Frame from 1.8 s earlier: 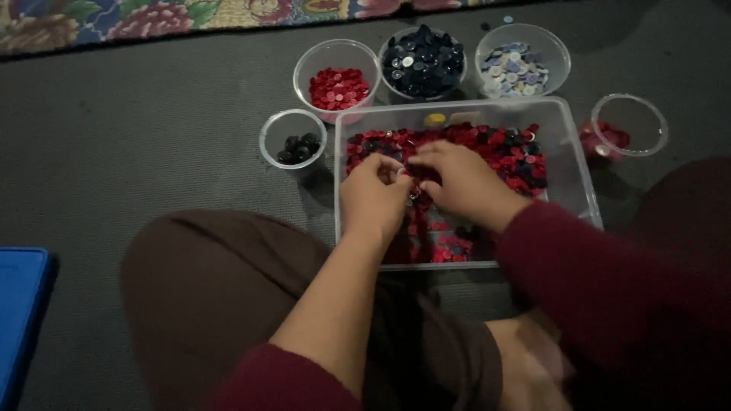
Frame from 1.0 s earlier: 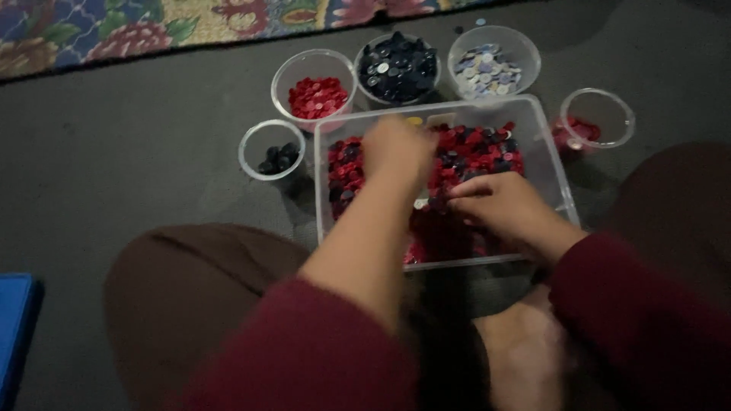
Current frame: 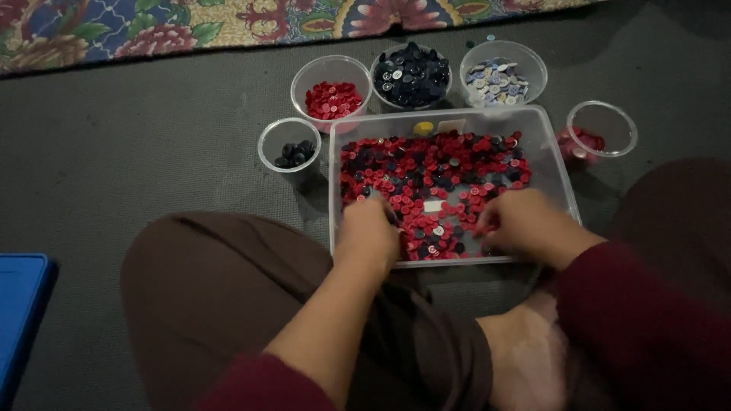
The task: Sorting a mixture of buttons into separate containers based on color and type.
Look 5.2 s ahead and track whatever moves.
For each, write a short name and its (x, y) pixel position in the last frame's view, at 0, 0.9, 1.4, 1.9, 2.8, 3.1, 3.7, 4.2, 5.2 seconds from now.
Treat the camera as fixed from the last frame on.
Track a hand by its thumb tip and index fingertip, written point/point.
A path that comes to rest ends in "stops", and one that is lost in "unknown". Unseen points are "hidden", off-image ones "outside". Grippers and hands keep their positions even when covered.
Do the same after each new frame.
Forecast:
small red button: hidden hidden hidden (413, 211) (419, 178) (338, 77) hidden hidden hidden
left hand: (385, 230)/(393, 223) (403, 207)/(405, 206) (392, 216)/(403, 215) (406, 198)/(404, 186) (353, 122)/(348, 108) (367, 191)/(370, 179) (400, 233)/(408, 221) (412, 209)/(415, 201) (410, 207)/(411, 201)
right hand: (486, 243)/(484, 234) (441, 218)/(442, 206) (424, 213)/(418, 211) (425, 223)/(422, 216) (415, 180)/(421, 178) (369, 66)/(363, 72) (424, 233)/(425, 227) (442, 205)/(445, 193) (455, 200)/(452, 188)

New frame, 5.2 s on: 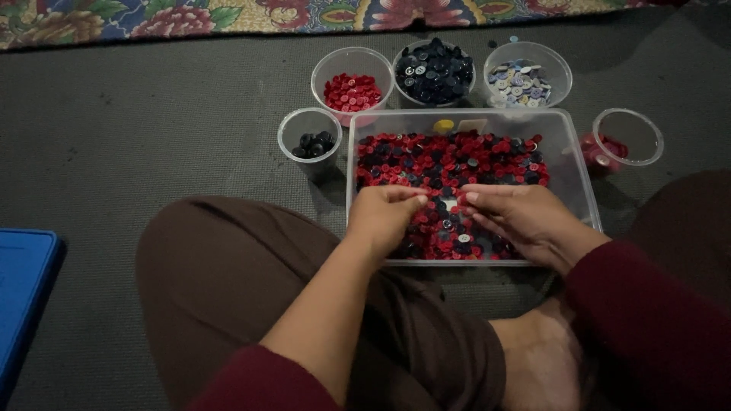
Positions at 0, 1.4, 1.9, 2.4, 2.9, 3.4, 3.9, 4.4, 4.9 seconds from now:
small red button: hidden hidden hidden hidden hidden (449, 165) (485, 161) (494, 178) hidden
left hand: (424, 204)/(424, 198) (414, 233)/(406, 202) (382, 218)/(391, 202) (403, 207)/(395, 174) (411, 211)/(406, 205) (412, 208)/(408, 203) (429, 178)/(430, 164) (418, 175)/(421, 176) (416, 199)/(407, 201)
right hand: (470, 198)/(466, 187) (432, 212)/(436, 196) (499, 202)/(493, 184) (425, 232)/(408, 224) (457, 170)/(461, 151) (454, 173)/(455, 165) (480, 172)/(486, 161) (495, 189)/(499, 176) (418, 94)/(415, 86)

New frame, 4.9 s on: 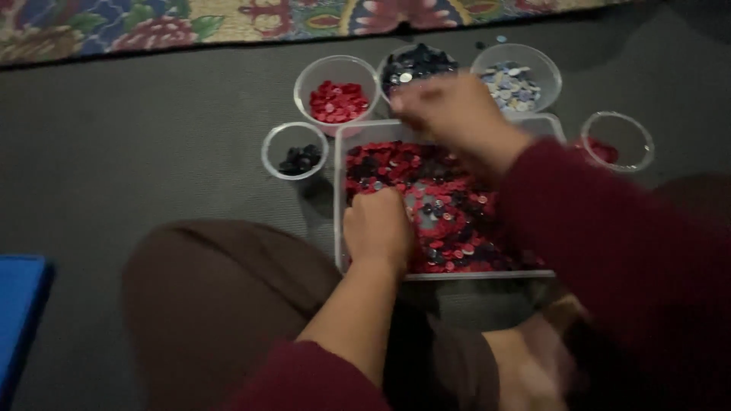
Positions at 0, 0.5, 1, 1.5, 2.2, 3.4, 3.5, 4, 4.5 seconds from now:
left hand: (403, 212)/(394, 213) (356, 94)/(341, 90) (375, 203)/(368, 195) (370, 195)/(372, 197) (398, 237)/(395, 222) (469, 238)/(445, 211) (467, 230)/(452, 225) (411, 189)/(373, 165) (383, 178)/(382, 176)
right hand: (399, 107)/(396, 98) (454, 197)/(453, 182) (429, 221)/(424, 202) (404, 219)/(399, 207) (382, 124)/(387, 118) (493, 192)/(471, 175) (478, 189)/(459, 177) (429, 184)/(423, 172) (451, 200)/(443, 188)

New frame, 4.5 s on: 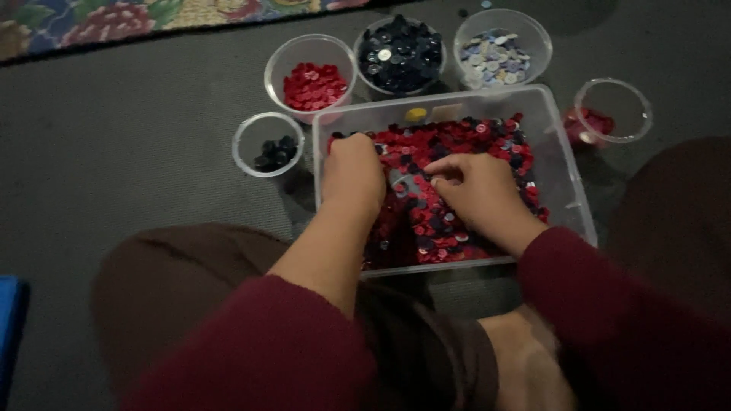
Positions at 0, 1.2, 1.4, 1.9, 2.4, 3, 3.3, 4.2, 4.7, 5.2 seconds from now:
left hand: (367, 168)/(366, 166) (320, 83)/(328, 87) (356, 161)/(367, 164) (358, 166)/(365, 167) (354, 136)/(357, 137) (353, 133)/(346, 134) (397, 199)/(366, 175) (379, 182)/(366, 167) (392, 181)/(386, 171) (393, 176)/(392, 168)
right hand: (439, 187)/(431, 174) (406, 151)/(408, 152) (369, 82)/(376, 80) (409, 177)/(399, 162) (399, 173)/(397, 164) (380, 119)/(383, 119) (439, 104)/(457, 105) (468, 183)/(470, 162) (425, 172)/(417, 153) (452, 154)/(450, 136)

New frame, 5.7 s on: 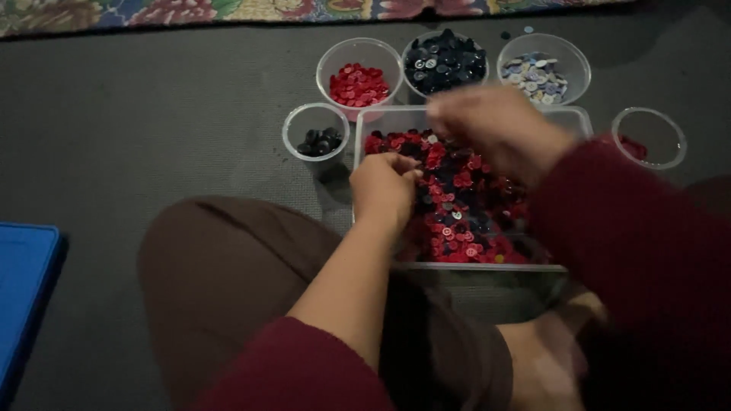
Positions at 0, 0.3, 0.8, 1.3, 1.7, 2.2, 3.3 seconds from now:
left hand: (411, 178)/(413, 169) (398, 202)/(403, 193) (416, 179)/(410, 166) (418, 152)/(414, 158) (388, 76)/(396, 88) (402, 54)/(373, 65) (422, 183)/(412, 178)
right hand: (430, 106)/(432, 97) (422, 51)/(415, 43) (466, 221)/(465, 211) (435, 170)/(433, 158) (446, 175)/(443, 172) (440, 163)/(441, 158) (425, 133)/(422, 131)

